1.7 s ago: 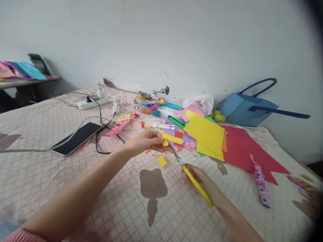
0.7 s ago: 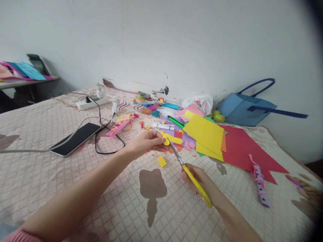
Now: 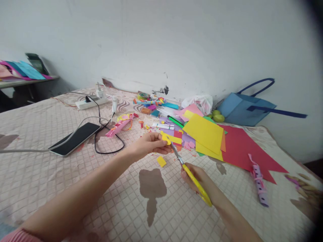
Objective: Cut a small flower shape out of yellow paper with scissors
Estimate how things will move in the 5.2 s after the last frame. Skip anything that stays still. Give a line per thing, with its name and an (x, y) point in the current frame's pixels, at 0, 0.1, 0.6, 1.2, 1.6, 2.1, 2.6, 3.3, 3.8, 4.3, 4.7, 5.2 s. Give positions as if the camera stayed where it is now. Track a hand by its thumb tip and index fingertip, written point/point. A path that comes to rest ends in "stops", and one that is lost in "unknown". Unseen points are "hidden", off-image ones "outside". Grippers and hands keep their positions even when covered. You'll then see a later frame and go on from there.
right hand: (177, 173)/(186, 177) (178, 173)/(186, 177) (178, 171)/(185, 177) (175, 173)/(183, 178) (176, 172)/(182, 178) (174, 174)/(181, 178) (175, 174)/(180, 178) (174, 174)/(181, 179) (174, 174)/(181, 179) (174, 173)/(181, 179) (174, 173)/(180, 178) (181, 166)/(182, 178)

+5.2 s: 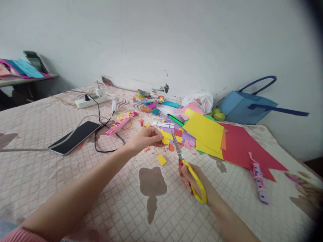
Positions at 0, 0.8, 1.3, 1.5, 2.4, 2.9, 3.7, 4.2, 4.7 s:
scissors with yellow and red handles: (183, 161) (196, 155) (197, 158) (199, 159) (191, 159) (183, 163) (199, 155) stops
small yellow paper flower cutout: (166, 141) (177, 161) (178, 163) (180, 168) (176, 147) (172, 141) (178, 158) (181, 161) (180, 162)
left hand: (166, 138)/(162, 139) (179, 159)/(174, 159) (182, 165)/(180, 167) (182, 165)/(178, 161) (177, 147)/(170, 149) (173, 140)/(167, 143) (182, 157)/(175, 160) (185, 163)/(178, 166) (183, 159)/(177, 164)
right hand: (181, 164)/(182, 176) (182, 164)/(184, 163) (183, 166)/(187, 163) (184, 165)/(186, 161) (188, 159)/(181, 168) (179, 167)/(177, 175) (184, 160)/(187, 163) stops

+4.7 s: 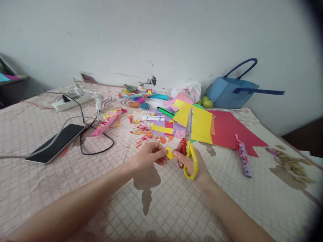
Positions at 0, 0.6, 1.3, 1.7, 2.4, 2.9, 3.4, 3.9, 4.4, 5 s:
left hand: (171, 150)/(167, 156) (173, 157)/(168, 158) (171, 154)/(166, 157) (172, 156)/(167, 159) (171, 153)/(171, 159) (171, 154)/(173, 159) (172, 154)/(168, 156) (171, 153)/(168, 156) (172, 158)/(168, 156) (169, 152)/(166, 155)

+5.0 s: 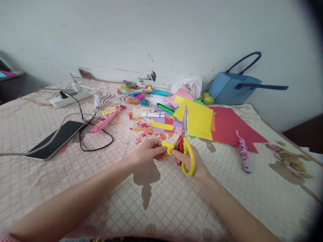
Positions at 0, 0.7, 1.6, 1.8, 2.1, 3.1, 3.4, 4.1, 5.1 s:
scissors with yellow and red handles: (184, 140) (185, 139) (187, 138) (188, 137) (181, 128) (177, 132) (177, 133) (173, 137) (175, 137)
small yellow paper flower cutout: (168, 147) (165, 143) (146, 124) (151, 126) (154, 129) (160, 143) (157, 145) (156, 150) (158, 148)
left hand: (169, 148)/(166, 152) (168, 146)/(164, 149) (146, 124)/(146, 127) (151, 128)/(150, 131) (154, 131)/(153, 136) (164, 145)/(162, 148) (159, 147)/(157, 149) (158, 151)/(156, 153) (158, 144)/(156, 151)
right hand: (171, 150)/(176, 150) (171, 150)/(175, 149) (175, 146)/(178, 149) (175, 145)/(179, 147) (169, 135)/(173, 137) (163, 141)/(168, 141) (164, 140)/(167, 143) (159, 146)/(163, 146) (161, 145)/(165, 145)

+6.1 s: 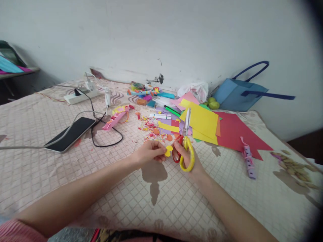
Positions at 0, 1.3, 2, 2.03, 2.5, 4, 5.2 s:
right hand: (174, 143)/(174, 148) (171, 147)/(173, 147) (170, 147)/(172, 148) (169, 148)/(172, 148) (169, 148)/(172, 148) (173, 145)/(173, 149) (172, 150)/(174, 149)

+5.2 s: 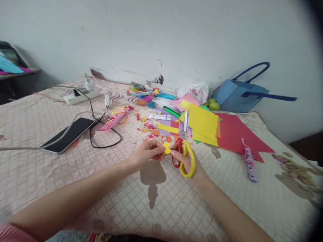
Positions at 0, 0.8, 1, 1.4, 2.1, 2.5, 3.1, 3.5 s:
scissors with yellow and red handles: (184, 142) (183, 143) (185, 142) (185, 142) (187, 141) (185, 143) (173, 151) (188, 144)
small yellow paper flower cutout: (167, 148) (167, 150) (166, 148) (166, 148) (166, 150) (166, 151) (156, 135) (165, 148)
left hand: (168, 148)/(164, 152) (168, 148)/(164, 153) (166, 145)/(162, 149) (166, 146)/(162, 150) (169, 150)/(164, 154) (170, 152)/(165, 155) (159, 135)/(158, 139) (169, 148)/(164, 152)
right hand: (171, 152)/(173, 150) (171, 152)/(173, 151) (172, 151)/(174, 150) (172, 150)/(174, 151) (174, 147)/(175, 152) (171, 151)/(174, 151) (170, 153)/(168, 162) (171, 151)/(175, 152)

